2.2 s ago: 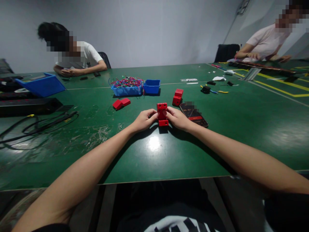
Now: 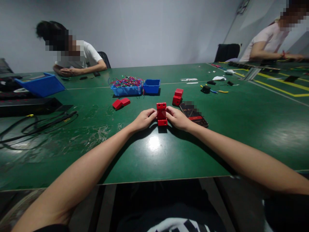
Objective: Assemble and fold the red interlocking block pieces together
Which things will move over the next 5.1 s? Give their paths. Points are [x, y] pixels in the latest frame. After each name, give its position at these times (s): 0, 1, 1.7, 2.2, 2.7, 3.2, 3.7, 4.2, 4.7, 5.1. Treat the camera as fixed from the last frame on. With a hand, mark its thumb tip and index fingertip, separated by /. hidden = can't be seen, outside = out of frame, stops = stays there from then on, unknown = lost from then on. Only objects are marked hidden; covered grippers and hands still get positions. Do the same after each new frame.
red U-shaped plastic block assembly: [162, 114] [164, 110] [159, 110] [158, 109] [158, 109] [158, 109] [159, 109] [161, 113] [166, 119] [161, 111]
left hand: [159, 113]/[159, 117] [163, 119]/[163, 115] [149, 103]/[152, 105] [158, 113]/[149, 100] [156, 115]/[152, 104] [155, 117]/[153, 106] [158, 116]/[152, 106] [163, 121]/[158, 106] [166, 127]/[167, 114] [163, 119]/[159, 105]
right hand: [162, 113]/[160, 113] [162, 113]/[164, 110] [161, 111]/[162, 109] [162, 110]/[161, 109] [160, 117]/[162, 109] [160, 120]/[163, 109] [161, 120]/[163, 109] [161, 121]/[162, 109] [161, 120]/[161, 110] [161, 118]/[160, 110]

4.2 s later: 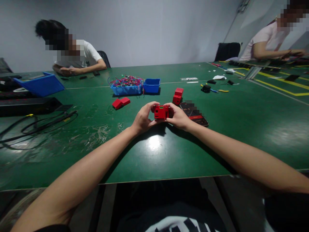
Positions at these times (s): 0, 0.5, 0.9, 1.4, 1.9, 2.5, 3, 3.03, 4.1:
red U-shaped plastic block assembly: [161, 112] [167, 119] [161, 111] [161, 110] [164, 110] [162, 109] [160, 108] [160, 108] [160, 112]
left hand: [163, 121]/[159, 105] [166, 127]/[167, 114] [164, 118]/[160, 104] [162, 115]/[157, 104] [160, 119]/[158, 104] [159, 120]/[156, 108] [157, 118]/[155, 109] [158, 118]/[155, 108] [159, 118]/[157, 105]
right hand: [162, 120]/[162, 109] [161, 119]/[161, 109] [162, 118]/[161, 110] [161, 118]/[161, 109] [163, 116]/[163, 108] [163, 113]/[166, 105] [160, 114]/[165, 104] [160, 114]/[164, 104] [161, 118]/[161, 105]

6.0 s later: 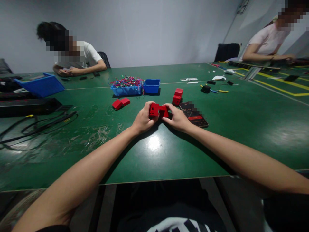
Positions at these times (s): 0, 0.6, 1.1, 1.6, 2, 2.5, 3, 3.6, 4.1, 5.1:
red U-shaped plastic block assembly: [158, 110] [159, 109] [160, 108] [163, 110] [162, 112] [163, 112] [168, 117] [164, 114] [159, 108] [159, 110]
left hand: [158, 116]/[156, 106] [156, 115]/[153, 106] [158, 113]/[154, 105] [159, 116]/[156, 100] [157, 116]/[157, 108] [162, 118]/[159, 108] [164, 123]/[168, 111] [162, 117]/[161, 104] [152, 110]/[152, 101] [155, 115]/[152, 107]

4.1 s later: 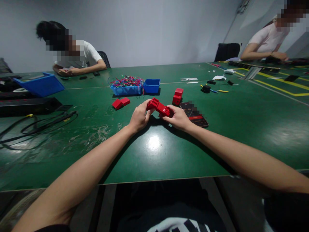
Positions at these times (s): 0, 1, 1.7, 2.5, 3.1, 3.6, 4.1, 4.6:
red U-shaped plastic block assembly: [159, 108] [159, 110] [161, 115] [160, 114] [160, 109] [156, 108] [156, 109] [160, 113]
left hand: [152, 110]/[152, 101] [155, 115]/[152, 107] [156, 119]/[157, 110] [156, 119]/[156, 110] [153, 116]/[155, 109] [156, 111]/[156, 113] [157, 111]/[156, 112] [159, 114]/[160, 113]
right hand: [162, 118]/[162, 112] [163, 114]/[162, 105] [159, 122]/[157, 109] [158, 120]/[160, 109] [161, 120]/[155, 111] [166, 116]/[157, 114] [162, 118]/[158, 116] [162, 112]/[163, 111]

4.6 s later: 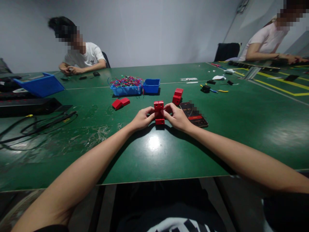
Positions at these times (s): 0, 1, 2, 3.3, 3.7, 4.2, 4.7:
red U-shaped plastic block assembly: [159, 113] [161, 114] [161, 114] [164, 108] [163, 110] [161, 108] [161, 107]
left hand: [158, 114]/[159, 113] [159, 115]/[160, 114] [157, 112]/[159, 114] [162, 116]/[162, 115] [163, 123]/[162, 115] [161, 116]/[155, 110] [160, 116]/[157, 104]

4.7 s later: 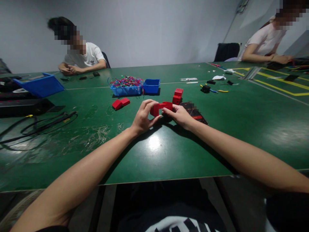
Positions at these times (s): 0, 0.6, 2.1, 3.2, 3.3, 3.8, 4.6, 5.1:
red U-shaped plastic block assembly: [161, 108] [160, 110] [161, 109] [156, 116] [155, 116] [155, 112] [159, 111] [154, 113]
left hand: [161, 116]/[158, 104] [164, 118]/[157, 105] [156, 114]/[155, 106] [155, 117]/[153, 112] [155, 116]/[152, 110] [148, 114]/[152, 103] [156, 115]/[156, 101] [154, 111]/[152, 106]
right hand: [163, 110]/[161, 108] [163, 114]/[162, 107] [163, 117]/[162, 107] [156, 127]/[156, 116] [157, 127]/[156, 118] [164, 121]/[160, 117] [164, 122]/[160, 116] [161, 122]/[161, 118]

